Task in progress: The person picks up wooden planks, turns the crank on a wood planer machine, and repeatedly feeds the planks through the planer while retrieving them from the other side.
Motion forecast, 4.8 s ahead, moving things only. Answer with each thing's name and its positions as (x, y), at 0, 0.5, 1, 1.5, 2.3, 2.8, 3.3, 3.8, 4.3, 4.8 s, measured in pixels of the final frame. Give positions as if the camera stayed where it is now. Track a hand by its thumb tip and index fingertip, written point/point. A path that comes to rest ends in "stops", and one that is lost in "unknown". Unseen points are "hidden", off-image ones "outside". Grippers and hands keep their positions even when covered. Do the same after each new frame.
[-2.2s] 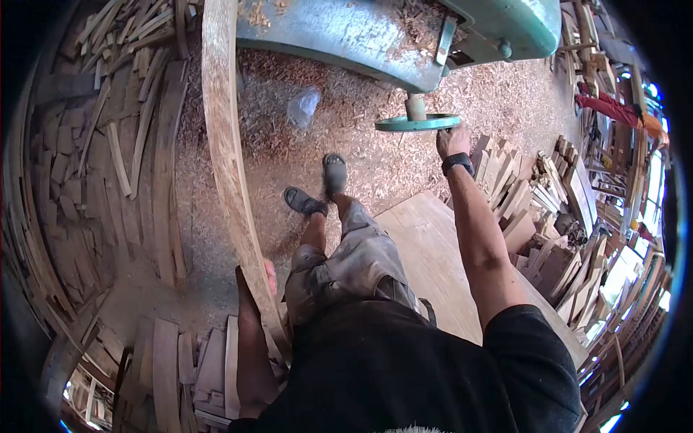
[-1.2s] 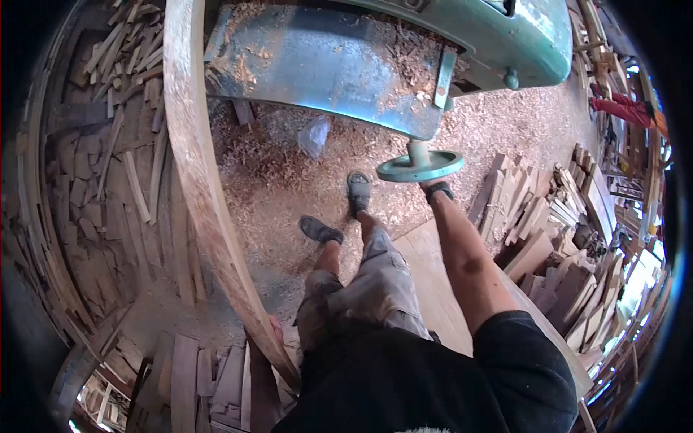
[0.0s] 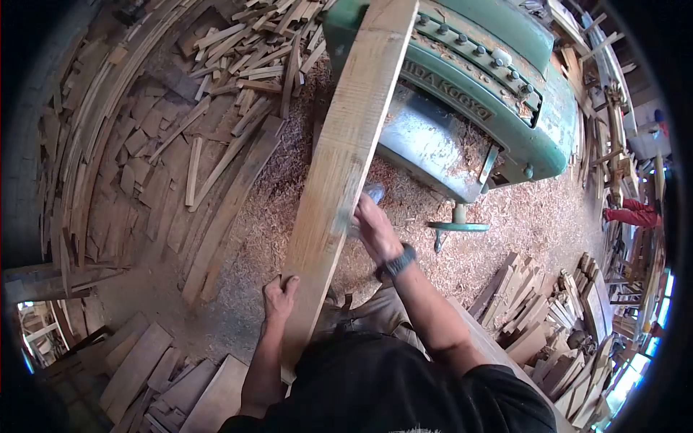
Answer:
long wooden plank: (341, 168) (307, 223) (320, 258) (332, 239) (334, 239) (345, 228) (350, 220) (355, 214) (359, 203) (371, 175)
left hand: (295, 275)/(289, 280) (247, 329)/(246, 325) (236, 371)/(238, 369) (252, 360)/(249, 362) (270, 339)/(264, 338) (274, 326)/(269, 326) (282, 315)/(277, 314) (289, 304)/(283, 304) (296, 291)/(290, 290) (302, 271)/(294, 268)
right hand: (369, 199)/(348, 190) (307, 246)/(303, 236) (323, 270)/(318, 263) (333, 256)/(332, 251) (341, 255)/(340, 257) (376, 357)/(375, 353) (376, 350)/(380, 340) (380, 346)/(387, 336) (386, 342)/(393, 332) (397, 357)/(404, 347)

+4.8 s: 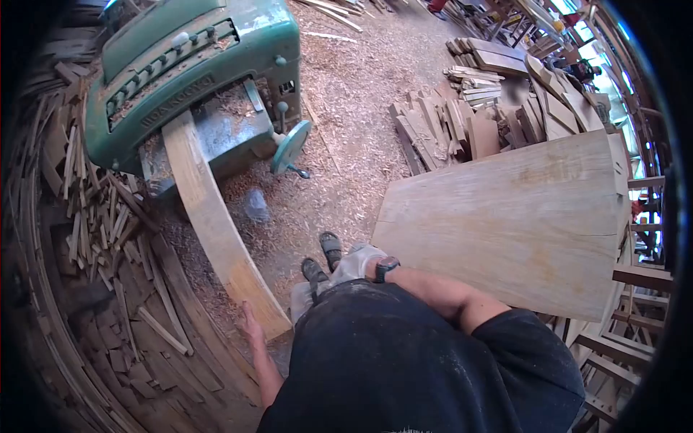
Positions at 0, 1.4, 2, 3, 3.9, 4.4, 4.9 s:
long wooden plank: (204, 200) (190, 177) (189, 169) (189, 147) (161, 39) stops
left hand: (244, 300)/(247, 304) (219, 260)/(217, 267) (210, 241)/(214, 258) (187, 184)/(184, 195) (293, 4)/(289, 1) (287, 5)/(285, 1) outside

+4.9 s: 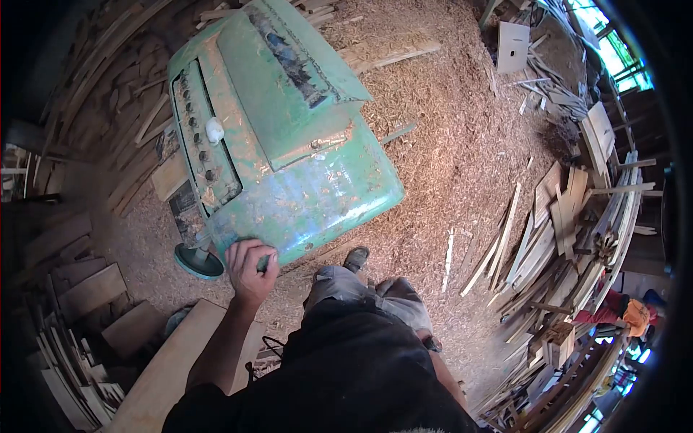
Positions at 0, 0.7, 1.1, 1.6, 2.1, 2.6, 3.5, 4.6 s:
long wooden plank: (374, 56) (374, 56) (374, 56) (374, 56) (374, 56) (374, 56) (387, 50) (379, 53)
yellow tape measure: hidden hidden hidden hidden hidden (519, 219) (424, 73) (426, 55)
left hand: (274, 252)/(270, 248) (331, 106)/(329, 102) (292, 56)/(296, 59) (297, 56)/(293, 67) (304, 56)/(297, 63) (300, 58)/(295, 65) (300, 56)/(301, 66) (295, 58)/(297, 67)

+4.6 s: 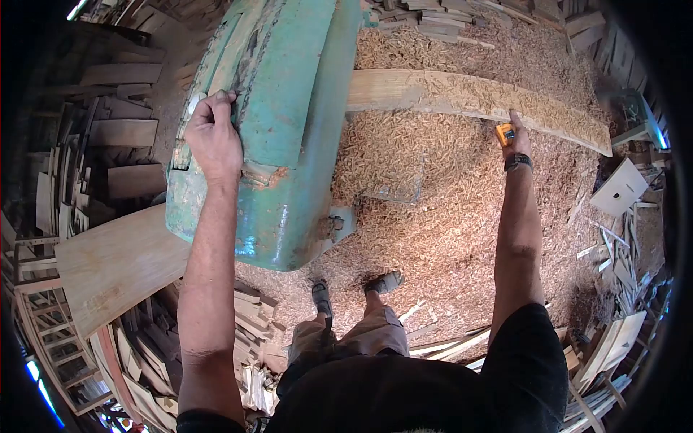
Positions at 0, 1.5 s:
long wooden plank: (460, 94) (520, 281)
yellow tape measure: (505, 134) (517, 346)
left hand: (222, 90)/(233, 96) (522, 265)/(533, 241)
right hand: (512, 109)/(508, 114) (536, 343)/(536, 337)

